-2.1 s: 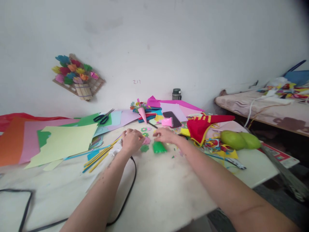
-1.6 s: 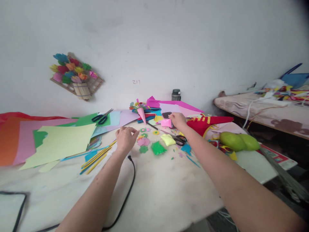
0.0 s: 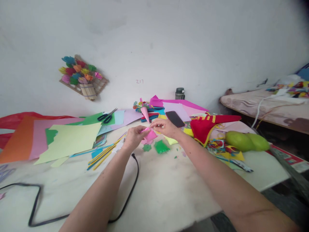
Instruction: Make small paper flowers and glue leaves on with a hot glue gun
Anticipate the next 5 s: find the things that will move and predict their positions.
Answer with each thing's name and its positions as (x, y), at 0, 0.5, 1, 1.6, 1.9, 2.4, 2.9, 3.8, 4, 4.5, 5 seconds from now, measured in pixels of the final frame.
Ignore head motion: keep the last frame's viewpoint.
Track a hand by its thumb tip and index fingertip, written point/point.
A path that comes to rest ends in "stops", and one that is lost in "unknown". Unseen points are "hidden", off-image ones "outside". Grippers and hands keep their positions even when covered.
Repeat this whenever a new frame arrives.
right hand: (154, 128)/(150, 128) (153, 131)/(152, 129) (150, 131)/(149, 129) (152, 131)/(151, 130) (150, 130)/(150, 131) (149, 131)/(148, 129) (150, 130)/(149, 130) (154, 127)/(154, 126) (156, 126)/(154, 127) (154, 125)/(155, 130) (161, 118)/(159, 119)

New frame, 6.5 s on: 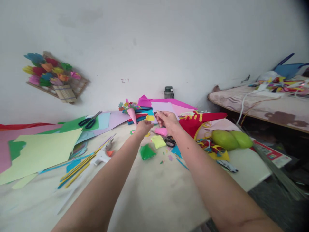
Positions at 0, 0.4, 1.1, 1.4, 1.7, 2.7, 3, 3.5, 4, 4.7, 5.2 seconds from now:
green paper flower cutout: (131, 156) (131, 156) (131, 156) (131, 156) (131, 156) (133, 153) (131, 148) (130, 146) (127, 146) (123, 141) (121, 141)
tiny piece of pink clay: (155, 114) (144, 124) (139, 130) (136, 134) (137, 134) hidden hidden hidden hidden (134, 134) (135, 132)
left hand: (155, 125)/(152, 124) (133, 132)/(132, 133) (100, 143)/(100, 142) (98, 144)/(99, 144) (116, 147)/(116, 149) (130, 155)/(130, 154) (130, 151)/(128, 151) (126, 146)/(124, 141) (126, 145)/(125, 147) (121, 141)/(120, 143) (119, 141)/(119, 142)
right hand: (157, 112)/(156, 116) (143, 126)/(145, 126) (138, 130)/(142, 135) (134, 136)/(136, 135) (135, 135)/(138, 138) (136, 136)/(136, 135) (134, 138)/(135, 138) (132, 142)/(133, 140) (129, 141)/(131, 140) (131, 134)/(135, 138) (132, 132)/(139, 137)

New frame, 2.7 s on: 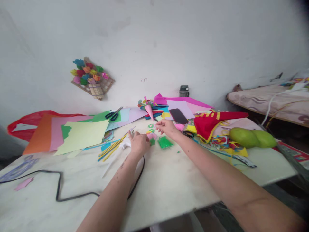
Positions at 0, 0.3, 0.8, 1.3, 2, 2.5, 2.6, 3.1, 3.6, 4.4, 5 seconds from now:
green paper flower cutout: (152, 142) (151, 137) (151, 134) (150, 134) (145, 130) (144, 129) stops
left hand: (150, 143)/(150, 142) (150, 139)/(149, 139) (149, 133)/(146, 130) (149, 133)/(147, 135) (144, 130)/(143, 132) (143, 129)/(142, 131) stops

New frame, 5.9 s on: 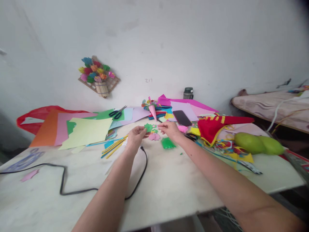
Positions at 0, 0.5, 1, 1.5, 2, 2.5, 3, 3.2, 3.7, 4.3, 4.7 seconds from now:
left hand: (150, 128)/(146, 129) (150, 128)/(145, 128) (152, 130)/(148, 130) stops
right hand: (159, 128)/(157, 127) (158, 126)/(158, 126) (159, 121)/(160, 127) (158, 122)/(159, 127) (158, 122)/(157, 124) (158, 124)/(158, 127) (156, 125)/(156, 125) (155, 126)/(155, 126) (153, 129)/(152, 127) (153, 129)/(153, 127) (157, 123)/(156, 122)

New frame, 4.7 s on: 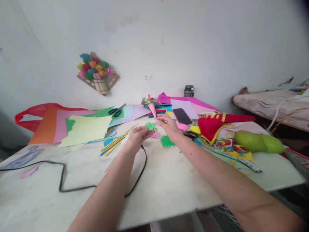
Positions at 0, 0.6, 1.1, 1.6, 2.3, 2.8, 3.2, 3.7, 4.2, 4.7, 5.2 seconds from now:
green paper flower cutout: (150, 126) (175, 150) (158, 130) (152, 126) (145, 126) (145, 126) (147, 127) (146, 127) (146, 127) (145, 127) (137, 125)
left hand: (149, 129)/(149, 128) (174, 147)/(171, 149) (157, 130)/(156, 132) (151, 126)/(149, 128) (144, 125)/(143, 127) (144, 126)/(143, 127) (146, 127)/(145, 128) (146, 127)/(147, 127) (145, 127)/(146, 127) (144, 127)/(145, 126) (136, 125)/(136, 125)
right hand: (156, 121)/(156, 120) (165, 118)/(165, 123) (176, 155)/(174, 153) (170, 144)/(169, 144) (152, 120)/(152, 124) (153, 119)/(153, 124) (150, 121)/(149, 121) (147, 126)/(145, 123) (147, 126)/(144, 123) (147, 126)/(143, 124) (147, 181)/(138, 170)

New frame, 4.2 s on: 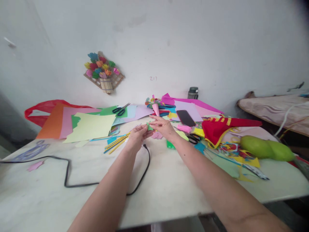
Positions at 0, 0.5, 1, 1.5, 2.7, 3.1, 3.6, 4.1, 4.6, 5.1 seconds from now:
green paper flower cutout: (150, 127) (149, 127) (141, 124) (135, 124) (141, 126) (144, 126) (145, 126) (146, 127) (148, 128) (149, 129)
tiny piece of pink clay: hidden hidden hidden hidden hidden (156, 123) (156, 124) (153, 125) (152, 126) (150, 128)
left hand: (149, 127)/(150, 127) (148, 127)/(149, 126) (141, 124)/(140, 125) (135, 124)/(135, 124) (140, 126)/(140, 126) (144, 126)/(143, 126) (144, 127)/(143, 127) (146, 128)/(145, 127) (148, 129)/(148, 128) (149, 129)/(150, 128)
right hand: (151, 126)/(148, 123) (151, 126)/(147, 124) (150, 181)/(141, 170) (155, 146)/(156, 150) (151, 127)/(152, 130) (156, 122)/(156, 129) (156, 122)/(156, 128) (154, 124)/(153, 127) (151, 125)/(152, 125) (150, 127)/(150, 127)

